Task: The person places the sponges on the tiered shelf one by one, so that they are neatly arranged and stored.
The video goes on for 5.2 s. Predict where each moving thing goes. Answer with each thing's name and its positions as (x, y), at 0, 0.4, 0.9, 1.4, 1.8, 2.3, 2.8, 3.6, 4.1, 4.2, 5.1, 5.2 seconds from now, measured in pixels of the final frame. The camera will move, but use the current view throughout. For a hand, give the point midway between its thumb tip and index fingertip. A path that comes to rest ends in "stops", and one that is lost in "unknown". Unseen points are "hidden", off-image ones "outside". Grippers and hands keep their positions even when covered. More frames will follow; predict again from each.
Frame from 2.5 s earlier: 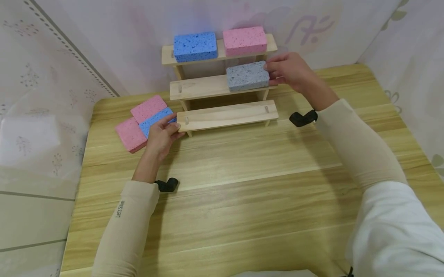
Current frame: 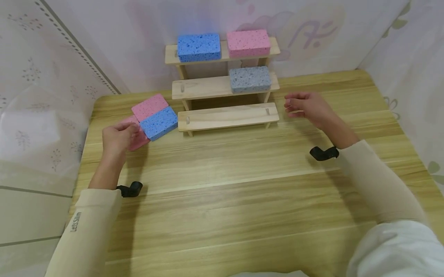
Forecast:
blue sponge: (159, 123) (159, 123) (159, 123) (159, 123) (158, 121) (152, 119) (136, 107) (157, 92) (176, 89) (178, 89) (194, 85) (195, 85)
left hand: (130, 125) (133, 127) (136, 128) (135, 127) (135, 123) (126, 120) (107, 111) (130, 93) (150, 88) (152, 88) (168, 78) (171, 77)
right hand: (281, 99) (276, 106) (271, 109) stops

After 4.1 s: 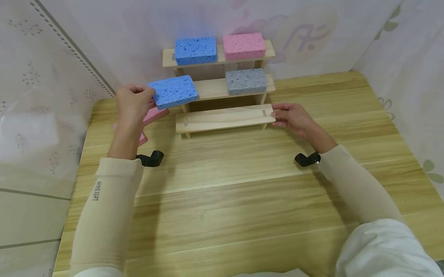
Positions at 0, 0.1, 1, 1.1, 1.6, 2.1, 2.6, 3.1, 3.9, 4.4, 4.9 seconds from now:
blue sponge: (173, 92) (176, 92) (191, 87) (192, 87) (199, 86) stops
left hand: (147, 90) (150, 91) (166, 80) (168, 80) (174, 82) (175, 83) (148, 77) (123, 91) (108, 122) (109, 131) (111, 141)

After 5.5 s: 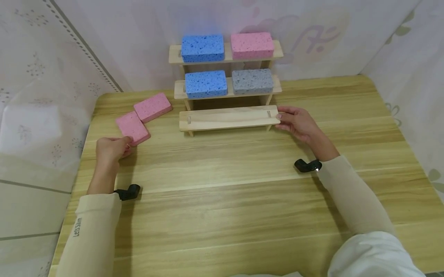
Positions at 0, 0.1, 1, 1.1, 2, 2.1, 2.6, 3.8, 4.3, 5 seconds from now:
pink sponge: (132, 129) (132, 129) (120, 125) (120, 125) (128, 119) (131, 119) (161, 118) (214, 119) (224, 117) (235, 115)
left hand: (124, 140) (123, 141) (99, 132) (99, 130) (102, 116) (105, 116) (133, 115) (190, 111) (201, 108) (213, 104)

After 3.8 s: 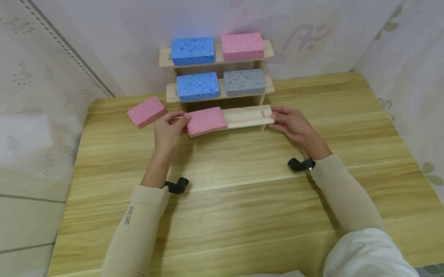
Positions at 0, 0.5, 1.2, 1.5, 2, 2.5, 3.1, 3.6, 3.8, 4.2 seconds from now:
pink sponge: (206, 122) (216, 119) (228, 116) (235, 114) (243, 113) stops
left hand: (182, 113) (194, 110) (206, 106) (214, 105) (221, 106) (223, 106) (220, 107) (212, 104) (205, 106) (191, 108)

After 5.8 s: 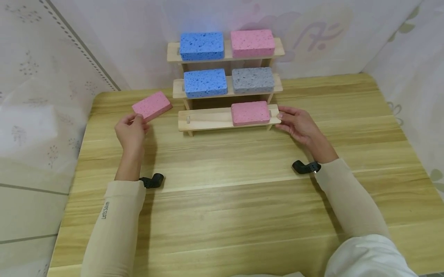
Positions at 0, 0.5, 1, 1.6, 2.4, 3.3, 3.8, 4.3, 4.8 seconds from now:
pink sponge: (152, 107) (152, 107) (152, 107) (152, 106) (150, 110) (153, 110) (157, 116) (174, 118) (193, 116)
left hand: (134, 113) (128, 114) (130, 112) (132, 113) (129, 112) (130, 109) (134, 115) (152, 118) (170, 116)

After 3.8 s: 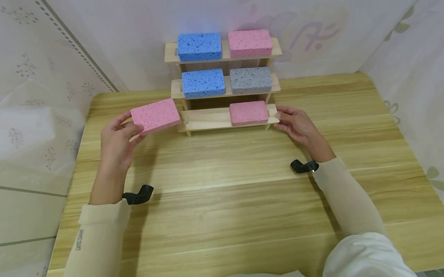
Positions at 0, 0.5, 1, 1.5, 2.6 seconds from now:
pink sponge: (155, 116) (173, 119) (191, 117) (201, 116) (208, 116)
left hand: (132, 116) (150, 119) (168, 117) (179, 114) (183, 113)

